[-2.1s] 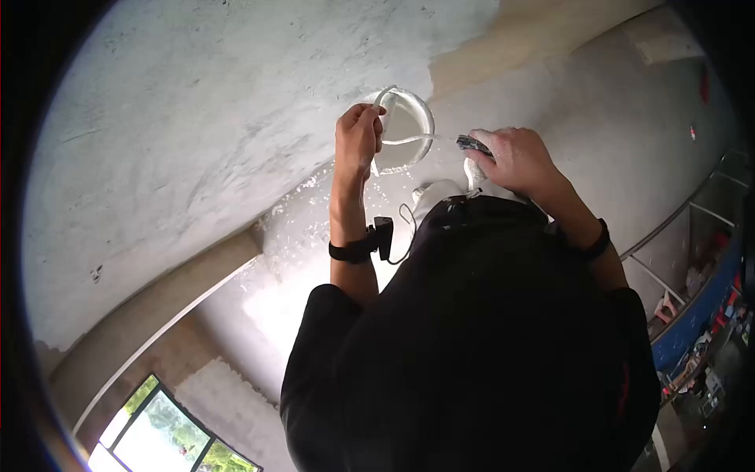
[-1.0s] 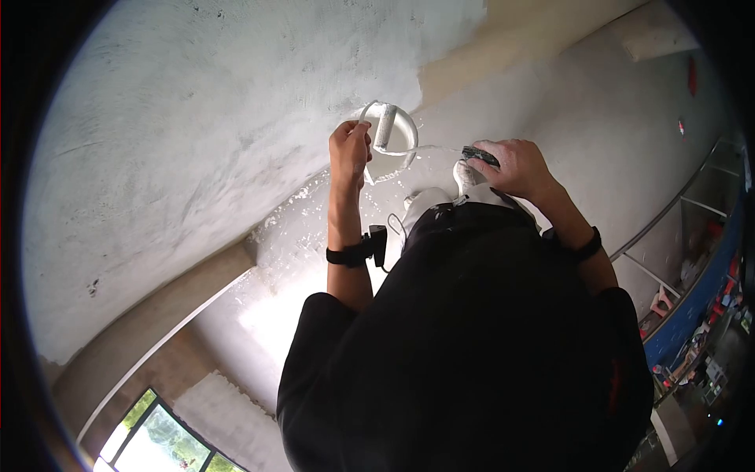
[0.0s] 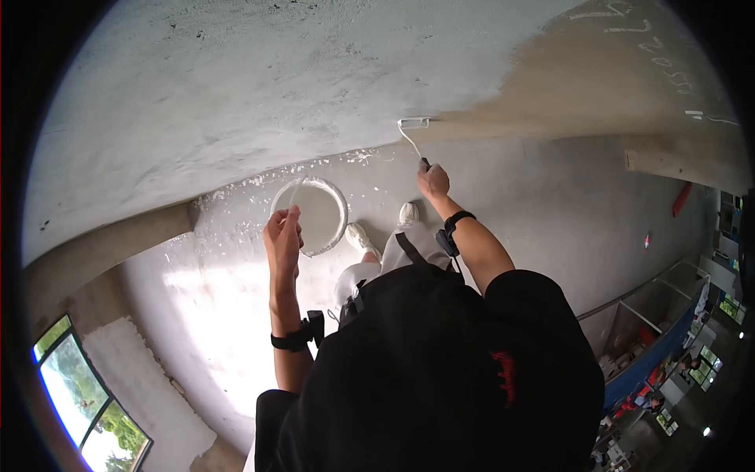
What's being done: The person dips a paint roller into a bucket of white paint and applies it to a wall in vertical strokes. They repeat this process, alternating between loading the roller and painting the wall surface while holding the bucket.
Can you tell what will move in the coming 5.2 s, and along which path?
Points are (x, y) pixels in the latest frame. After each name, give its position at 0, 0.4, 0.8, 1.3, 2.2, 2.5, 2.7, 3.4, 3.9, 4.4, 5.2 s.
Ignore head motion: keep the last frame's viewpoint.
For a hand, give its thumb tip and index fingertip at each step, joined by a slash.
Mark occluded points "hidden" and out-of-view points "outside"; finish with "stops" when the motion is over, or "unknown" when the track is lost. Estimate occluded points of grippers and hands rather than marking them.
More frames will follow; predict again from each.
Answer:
paint roller with black handle: (410, 140) (419, 138) (443, 129) (468, 130) (399, 132) (406, 132) (413, 129) (465, 118) (444, 129) (409, 133) (403, 129)
left hand: (295, 206)/(300, 215) (298, 207)/(303, 216) (302, 205)/(307, 217) (305, 205)/(308, 213) (297, 214)/(302, 223) (299, 209)/(302, 220) (300, 207)/(304, 217) (309, 199)/(310, 208) (310, 199)/(310, 211) (301, 207)/(305, 218) (299, 209)/(304, 221)
right hand: (421, 162)/(429, 172) (427, 161)/(437, 171) (455, 162)/(463, 173) (471, 172)/(474, 179) (405, 142)/(406, 160) (412, 152)/(414, 162) (423, 150)/(426, 168) (484, 160)/(474, 187) (459, 155)/(459, 178) (419, 145)/(421, 162) (417, 151)/(418, 169)

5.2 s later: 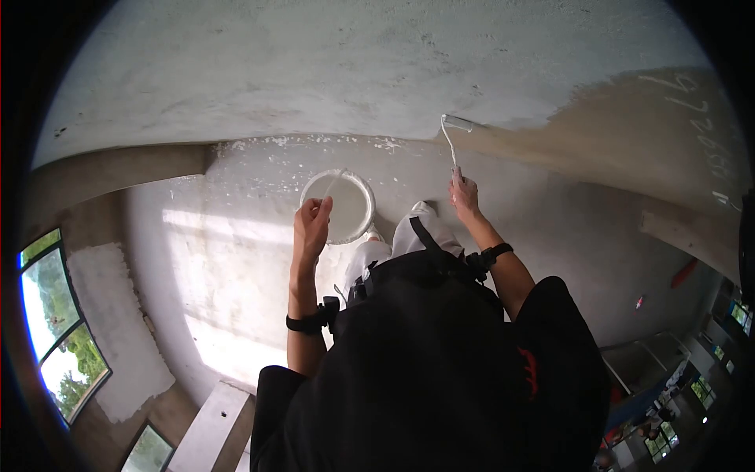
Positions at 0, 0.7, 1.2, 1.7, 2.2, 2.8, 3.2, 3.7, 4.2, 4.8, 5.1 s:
white paint bucket: (337, 206) (350, 203) (361, 201) (362, 197) (339, 196) (324, 190) (366, 199) (388, 208) (400, 201) (405, 202) (411, 200)
paint roller with black handle: (449, 142) (539, 162) (471, 154) (442, 143) (486, 147) (554, 142) (581, 124) (522, 147) (494, 156) (519, 153) (555, 152)
left hand: (328, 198)/(329, 210) (346, 194)/(341, 201) (357, 193)/(351, 202) (356, 190)/(350, 200) (349, 187)/(343, 194) (343, 181)/(337, 186) (368, 185)/(358, 192) (378, 196)/(369, 204) (389, 190)/(380, 199) (399, 189)/(388, 197) (408, 186)/(396, 194)
right hand: (456, 168)/(452, 184) (542, 211)/(525, 226) (476, 180)/(475, 193) (448, 154)/(450, 170) (491, 179)/(485, 196) (545, 196)/(528, 208) (572, 186)/(552, 201) (521, 186)/(511, 202) (498, 179)/(491, 197) (519, 186)/(507, 208) (552, 198)/(532, 218)

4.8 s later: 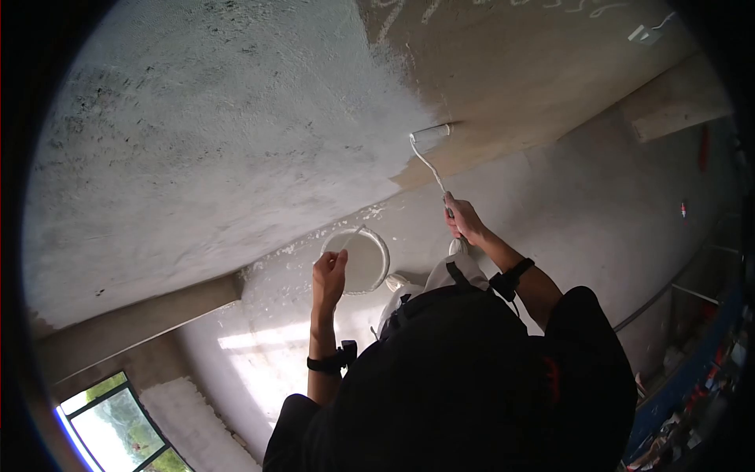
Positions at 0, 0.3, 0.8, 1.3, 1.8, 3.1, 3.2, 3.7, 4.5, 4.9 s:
white paint bucket: (356, 260) (356, 257) (352, 264) (348, 273) (347, 272) (344, 277) (344, 281) stops
paint roller with black handle: (431, 166) (439, 149) (415, 31) outside (416, 119) (385, 39) outside hidden (357, 24) (402, 127)
left hand: (344, 253)/(344, 262) (345, 248)/(345, 257) (341, 249)/(340, 255) (336, 255)/(336, 259) (338, 255)/(338, 260) (333, 263)/(333, 266) (334, 265)/(333, 268) (327, 270)/(328, 274) stops
right hand: (448, 193)/(450, 217) (461, 187)/(460, 214) (453, 111)/(454, 153) (407, 1)/(413, 77) (442, 171)/(440, 197) (422, 117)/(414, 154) (420, 63)/(410, 113) unknown

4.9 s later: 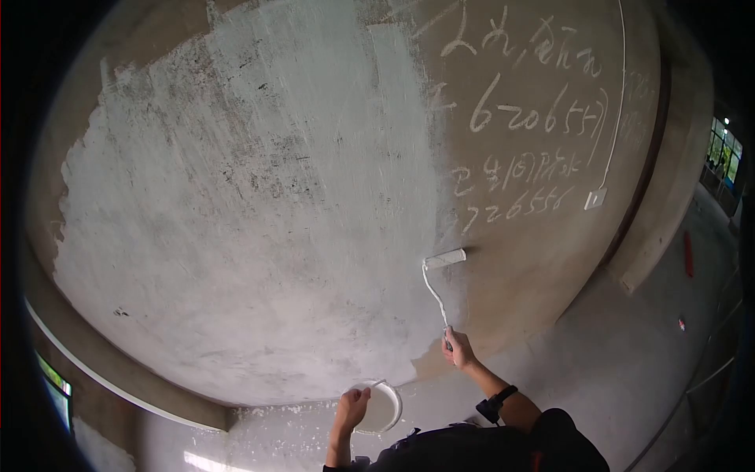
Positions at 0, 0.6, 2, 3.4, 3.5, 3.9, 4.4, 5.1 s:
paint roller with black handle: (436, 297) (443, 337) (415, 26) (445, 333) (444, 339) (445, 351) (428, 406) (404, 416)
right hand: (450, 326)/(447, 345) (453, 359)/(452, 377) (430, 72)/(421, 109) (457, 354)/(457, 373) (455, 358)/(455, 377) (452, 358)/(455, 372) (468, 415)/(487, 411) (429, 415)/(434, 406)

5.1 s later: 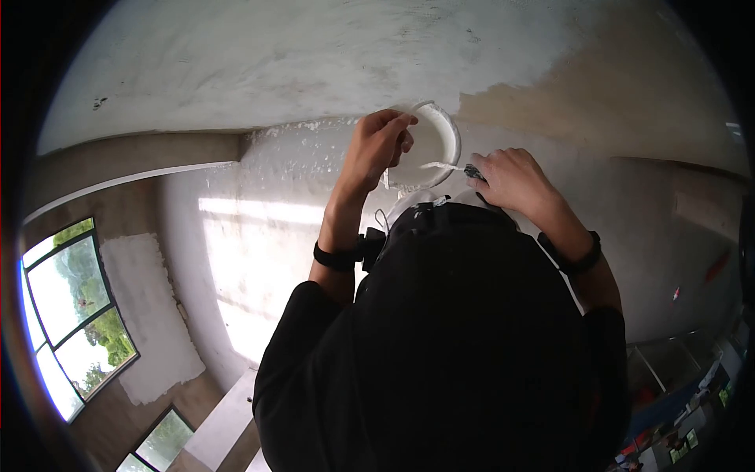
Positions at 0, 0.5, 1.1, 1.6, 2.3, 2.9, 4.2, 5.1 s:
paint roller with black handle: (440, 165) (438, 166) (436, 168) (429, 166) (424, 167) (428, 164) (435, 156) hidden
left hand: (407, 115)/(416, 123) (404, 120)/(414, 127) (404, 125)/(412, 132) (401, 124)/(409, 131) (399, 121)/(408, 126) (402, 118)/(411, 123) (400, 109)/(409, 115) (393, 114)/(401, 120)
right hand: (475, 179)/(486, 168) (469, 180)/(481, 177) (463, 182)/(476, 175) (471, 179)/(481, 175) (474, 184)/(477, 171) (478, 182)/(483, 173) (491, 184)/(491, 169) unknown

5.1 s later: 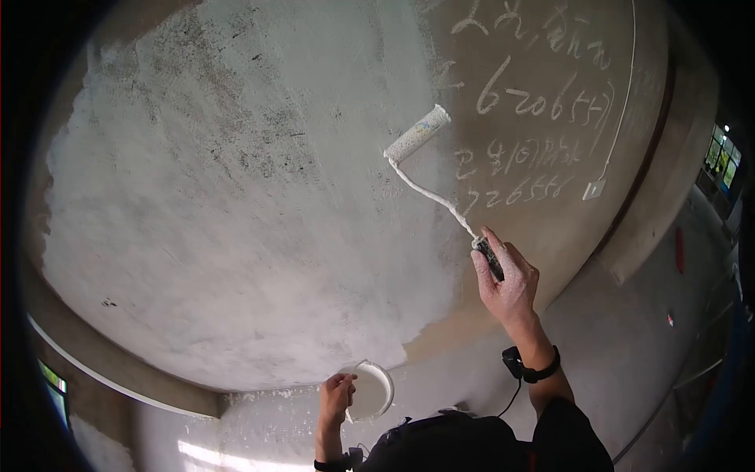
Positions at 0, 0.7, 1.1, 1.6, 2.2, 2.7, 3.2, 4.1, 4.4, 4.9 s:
white paint bucket: (366, 391) (366, 400) (363, 406) (364, 405) (364, 404) (364, 403) (364, 403) (368, 409) stops
paint roller with black handle: (431, 195) outside (373, 21) (395, 138) (409, 218) (376, 57) (363, 14) (431, 97) (432, 86) (422, 4)
right hand: (479, 253)/(488, 231) (404, 60)/(418, 69) (384, 95)/(401, 106) (406, 206)/(417, 211) (417, 269)/(426, 271) (393, 133)/(411, 142) (377, 80)/(399, 94) (433, 137)/(443, 156) (436, 105)/(424, 129) (420, 14)/(410, 48)

